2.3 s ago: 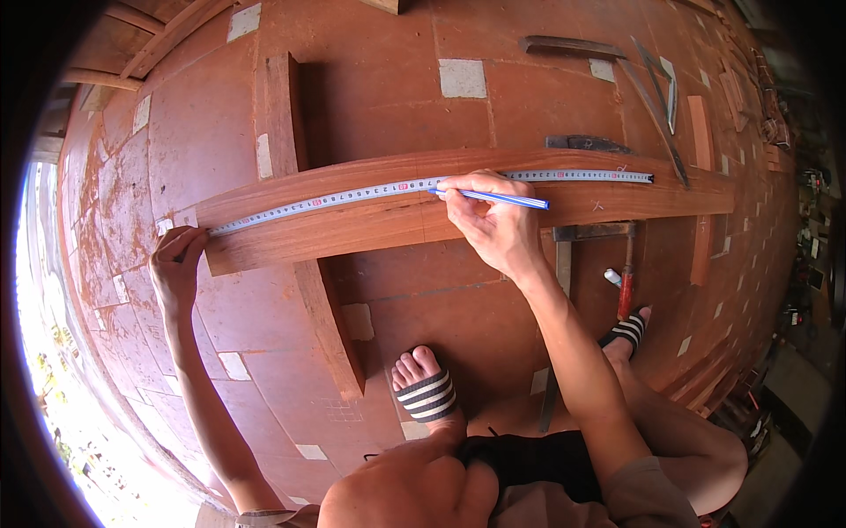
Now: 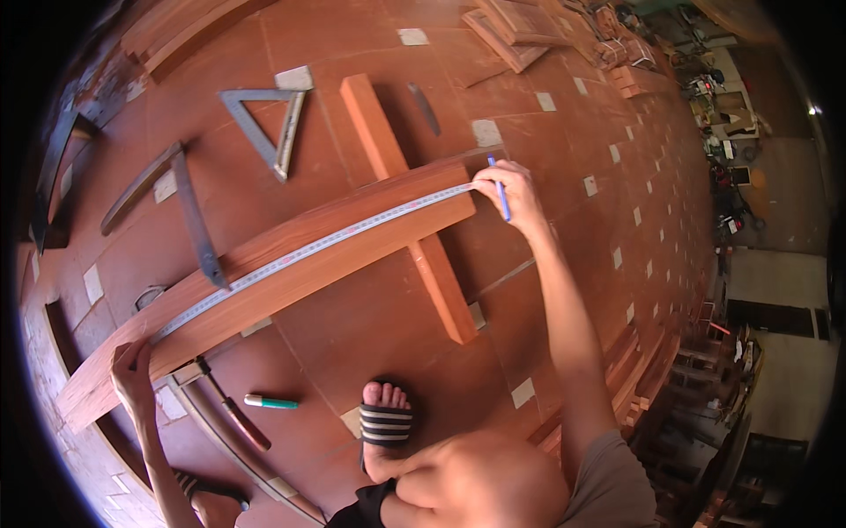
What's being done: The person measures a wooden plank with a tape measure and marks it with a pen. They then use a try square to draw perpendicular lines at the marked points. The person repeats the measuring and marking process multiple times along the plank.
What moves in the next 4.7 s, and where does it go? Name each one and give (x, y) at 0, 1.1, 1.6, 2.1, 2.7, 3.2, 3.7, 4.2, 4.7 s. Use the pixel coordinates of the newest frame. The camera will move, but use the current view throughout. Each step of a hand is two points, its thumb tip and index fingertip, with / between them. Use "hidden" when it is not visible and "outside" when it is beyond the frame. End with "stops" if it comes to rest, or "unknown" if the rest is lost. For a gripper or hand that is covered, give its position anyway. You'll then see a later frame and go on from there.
red tape measure: (311, 248) (309, 240) (299, 250) (292, 251) (286, 258) (308, 247) stops
blue and white pen: (500, 189) (473, 188) (490, 184) (506, 175) (499, 184) (370, 233) (361, 238) stops
left hand: (142, 349)/(140, 339) (128, 353)/(128, 349) (154, 344)/(148, 336) (162, 333)/(158, 324) (159, 336)/(153, 329) (155, 340)/(151, 333) stops
right hand: (473, 181)/(477, 178) (449, 182)/(455, 180) (463, 180)/(467, 170) (481, 169)/(484, 155) (472, 176)/(479, 164) (331, 242)/(325, 233) (322, 250)/(321, 246) stops

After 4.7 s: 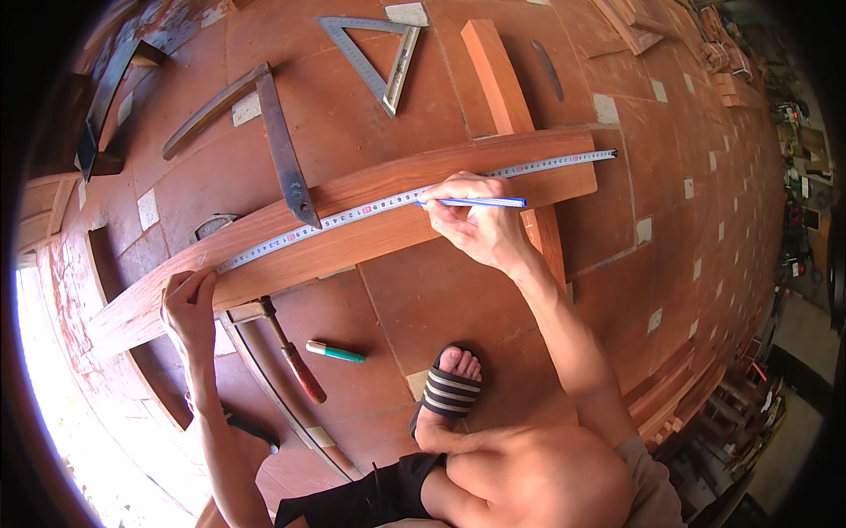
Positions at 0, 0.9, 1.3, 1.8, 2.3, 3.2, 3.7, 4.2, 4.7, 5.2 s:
red tape measure: (404, 198) (399, 200) (399, 200) (398, 200) (398, 231) (167, 288) hidden hidden hidden hidden
blue and white pen: (473, 202) (453, 210) (454, 209) (452, 208) (508, 160) (380, 243) (411, 311) (413, 300) (419, 296) (472, 292)
dark L-shaped try square: (276, 125) (276, 125) (276, 125) (276, 125) (276, 125) (321, 127) (370, 203) (363, 215) stops
left hand: (206, 277)/(203, 269) (208, 277)/(203, 269) (208, 276)/(204, 270) (207, 276)/(204, 269) (210, 299)/(208, 289) (178, 268)/(162, 246) (287, 183)/(285, 156) (280, 197)/(282, 180) (285, 194)/(286, 179) (288, 194)/(285, 182)
right hand: (435, 208)/(426, 197) (415, 213)/(409, 204) (417, 213)/(410, 203) (417, 213)/(410, 204) (424, 151)/(405, 140) (345, 227)/(366, 206) (382, 300)/(398, 276) (389, 275)/(396, 255) (396, 273)/(402, 251) (451, 249)/(443, 229)

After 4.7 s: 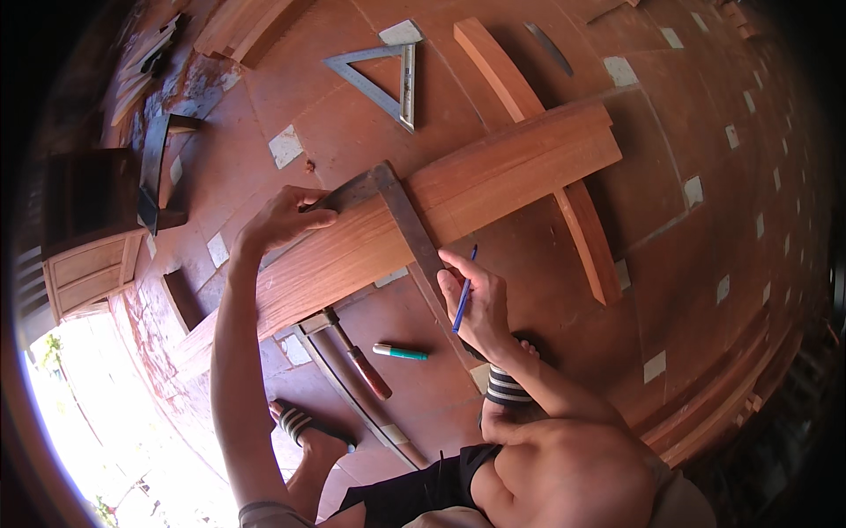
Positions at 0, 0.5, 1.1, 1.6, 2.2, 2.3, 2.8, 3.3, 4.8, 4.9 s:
blue and white pen: (464, 292) (505, 281) (457, 236) (472, 232) (519, 233) (519, 233) (490, 223) (474, 216) (255, 392) (261, 390)
dark L-shaped try square: (410, 222) (412, 224) (412, 226) (411, 225) (423, 221) (423, 220) (423, 221) (424, 218) (213, 333) (221, 335)
left hand: (332, 219)/(333, 206) (334, 219)/(333, 209) (334, 220)/(336, 203) (334, 219)/(335, 203) (346, 212)/(344, 194) (346, 212)/(343, 193) (346, 211)/(345, 190) (346, 211)/(346, 193) (188, 321)/(192, 301) (193, 322)/(197, 301)
right hand: (439, 273)/(444, 253) (476, 244)/(471, 226) (429, 225)/(433, 215) (443, 224)/(446, 216) (488, 217)/(488, 215) (487, 216)/(487, 214) (459, 211)/(460, 205) (448, 208)/(449, 206) (237, 383)/(251, 391) (245, 382)/(257, 389)

